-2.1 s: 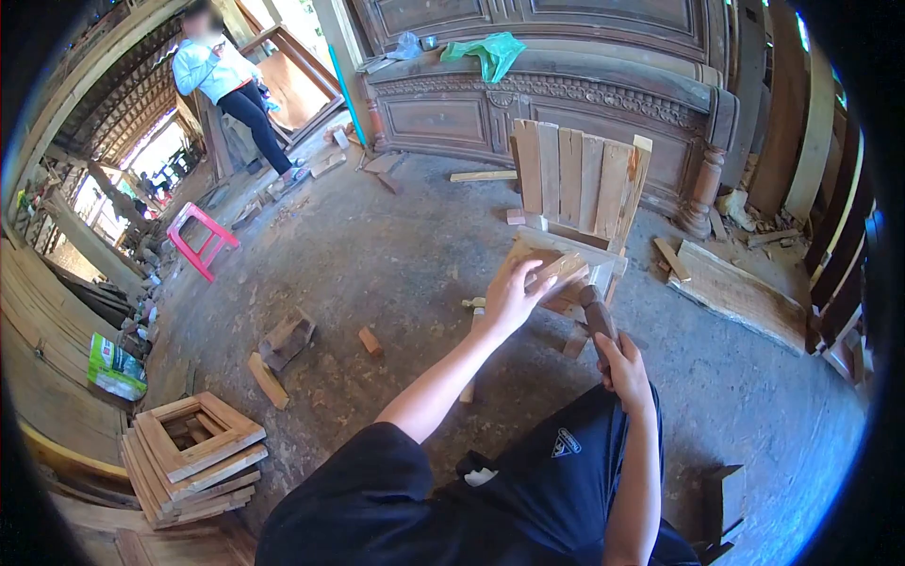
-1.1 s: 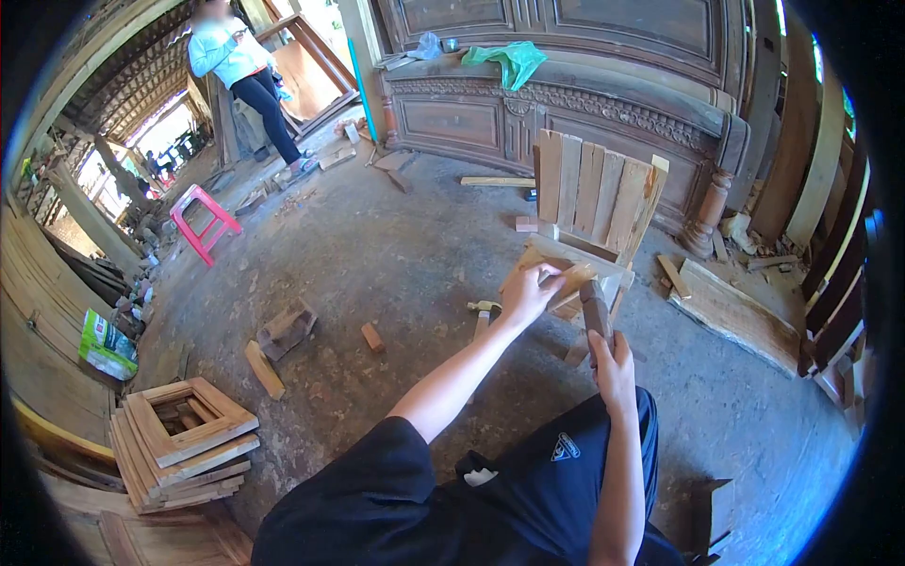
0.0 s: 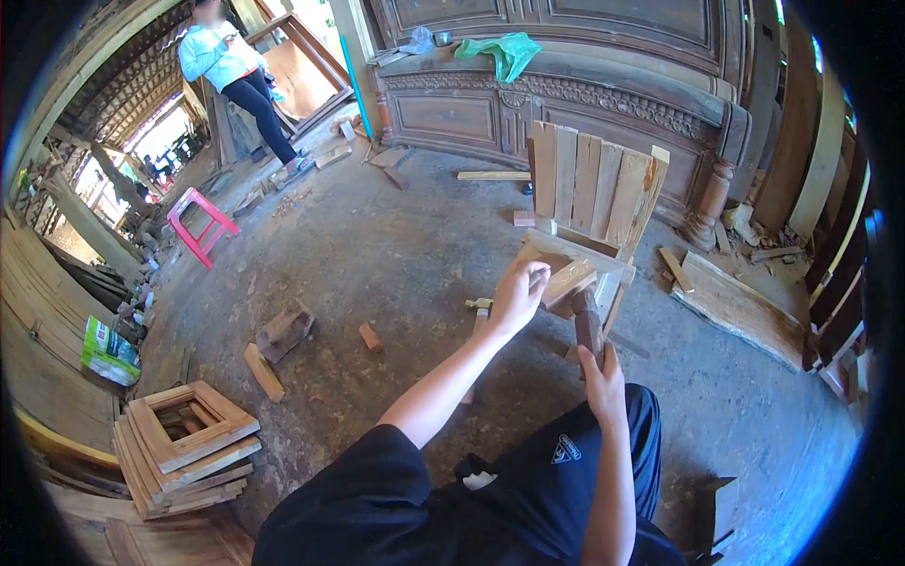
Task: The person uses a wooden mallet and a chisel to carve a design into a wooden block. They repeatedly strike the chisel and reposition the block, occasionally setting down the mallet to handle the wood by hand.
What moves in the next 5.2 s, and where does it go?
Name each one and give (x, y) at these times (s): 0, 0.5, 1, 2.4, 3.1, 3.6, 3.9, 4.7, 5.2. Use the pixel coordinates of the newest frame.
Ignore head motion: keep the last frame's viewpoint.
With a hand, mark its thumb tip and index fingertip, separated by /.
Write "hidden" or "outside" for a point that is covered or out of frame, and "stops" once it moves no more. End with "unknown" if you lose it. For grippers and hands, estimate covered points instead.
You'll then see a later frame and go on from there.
dark wooden mallet: (588, 327) (587, 333) (620, 367) (653, 360) (647, 363) stops
narrow metal chisel: hidden hidden hidden (542, 273) (624, 287) (607, 281) (606, 283) (623, 300) (621, 308)
left hand: (550, 274)/(544, 268) (559, 281)/(548, 277) (565, 279)/(550, 279) (563, 292)/(556, 267) (625, 291)/(621, 283) (629, 289)/(622, 279) (630, 292)/(624, 283) (634, 293)/(621, 300) (630, 306)/(621, 307)
right hand: (586, 348)/(594, 352) (585, 353)/(586, 362) (616, 385)/(610, 389) (639, 377)/(644, 366) (634, 378)/(640, 369) stops

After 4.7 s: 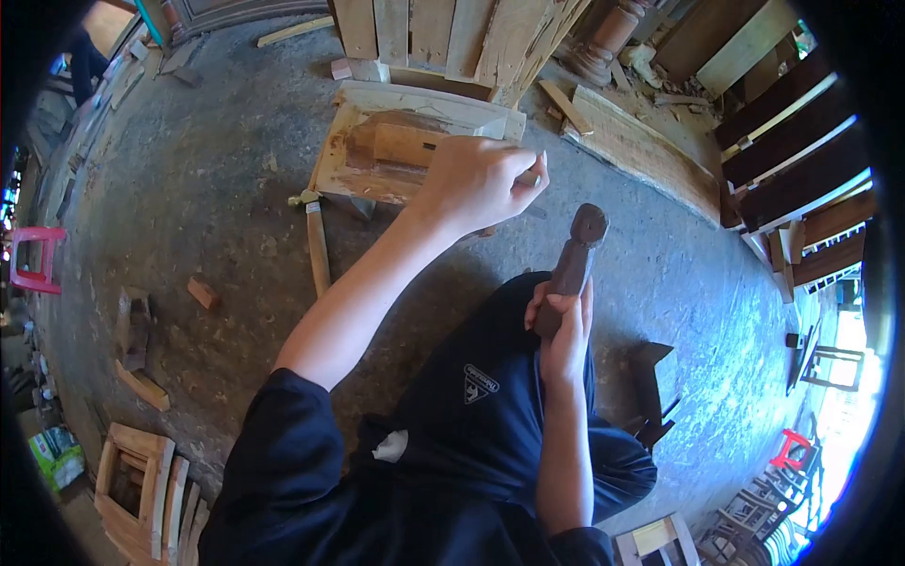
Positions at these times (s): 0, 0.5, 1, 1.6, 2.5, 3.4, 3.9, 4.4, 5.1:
dark wooden mallet: (571, 267) (567, 266) (569, 271) (535, 265) (498, 270) (541, 282) (560, 286) (534, 286) (496, 270)
narrow metal chisel: (523, 177) (521, 189) (518, 193) (514, 194) (508, 195) (511, 191) (526, 170) (521, 183) (515, 191)
left hand: (543, 166)/(519, 177) (537, 186)/(521, 188) (532, 195)/(526, 193) (528, 191)/(522, 191) (526, 190)/(510, 193) (527, 183)/(502, 190) (542, 168)/(523, 167) (531, 179)/(522, 182) (512, 193)/(508, 190)
right hand: (555, 296)/(558, 273) (550, 298)/(555, 274) (547, 300)/(558, 278) (493, 299)/(509, 285) (468, 296)/(475, 275) (511, 291)/(520, 269) (542, 294)/(546, 274) (507, 300)/(522, 275) (462, 295)/(479, 267)

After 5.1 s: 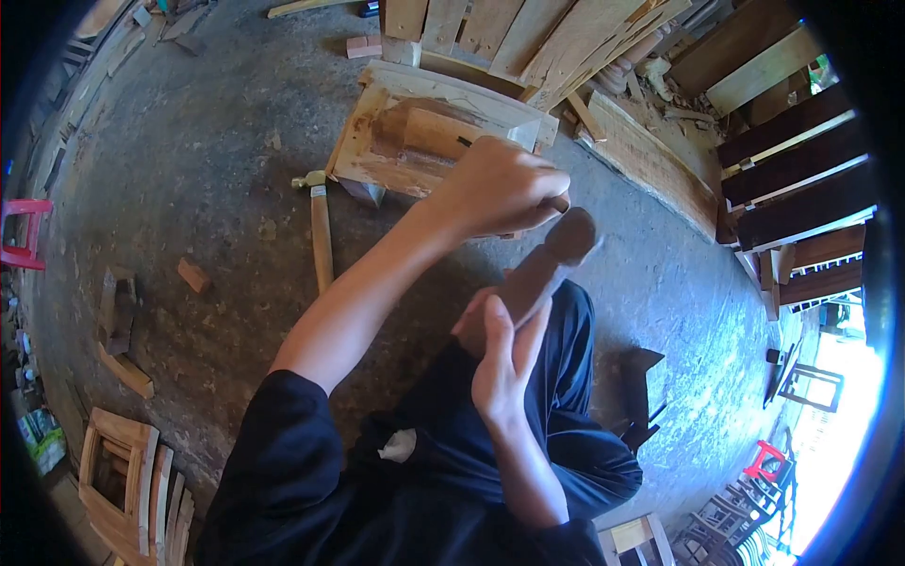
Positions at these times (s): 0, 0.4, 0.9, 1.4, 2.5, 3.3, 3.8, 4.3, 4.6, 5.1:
dark wooden mallet: (532, 280) (530, 276) (555, 264) (618, 235) (639, 200) (610, 182) (615, 199) (613, 275) (630, 302) (593, 286)
narrow metal chisel: (553, 201) (553, 198) (557, 176) (520, 133) (515, 132) (504, 130) (551, 157) (526, 63) outside hidden
light wooden block with slot: (441, 134) (441, 134) (441, 134) (441, 134) (441, 134) (441, 134) (441, 134) (476, 140) outside hidden
left hand: (550, 202)/(547, 199) (552, 201)/(542, 195) (567, 177)/(548, 176) (567, 136)/(550, 135) (563, 135)/(544, 131) (552, 128)/(536, 125) (574, 148)/(545, 151) (484, 180)/(488, 117) (632, 33)/outside unknown
right hand: (499, 304)/(512, 275) (505, 297)/(511, 269) (529, 277)/(533, 256) (613, 234)/(596, 226) (636, 206)/(612, 192) (612, 200)/(588, 198) (618, 216)/(596, 214) (610, 295)/(591, 294) (627, 323)/(606, 319) (589, 311)/(572, 303)

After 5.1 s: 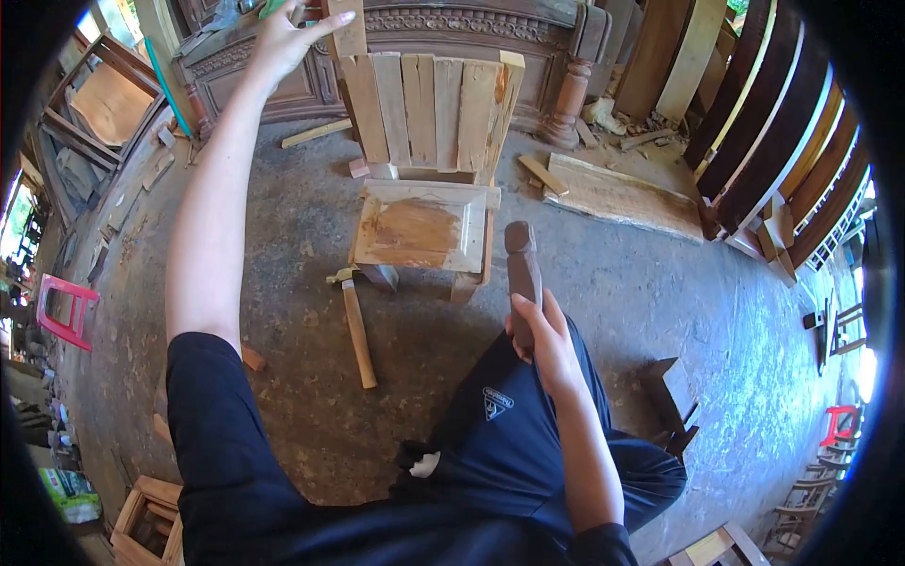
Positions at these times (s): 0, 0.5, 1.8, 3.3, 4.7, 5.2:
dark wooden mallet: (523, 283) (514, 287) (508, 298) (507, 150) (430, 234) (512, 245)
narrow metal chisel: (298, 14) hidden hidden (300, 80) (355, 252) (444, 245)
light wooden block with slot: (346, 28) (330, 42) (347, 27) hidden (274, 215) (274, 215)
left hand: (353, 18)/outside (345, 16)/outside (382, 28)/outside (319, 55)/(326, 62) (375, 245)/(368, 243) (461, 247)/(455, 234)
right hand: (521, 298)/(516, 301) (512, 303)/(506, 304) (509, 310)/(500, 312) (499, 166)/(505, 169) (435, 261)/(456, 236) (520, 280)/(539, 253)

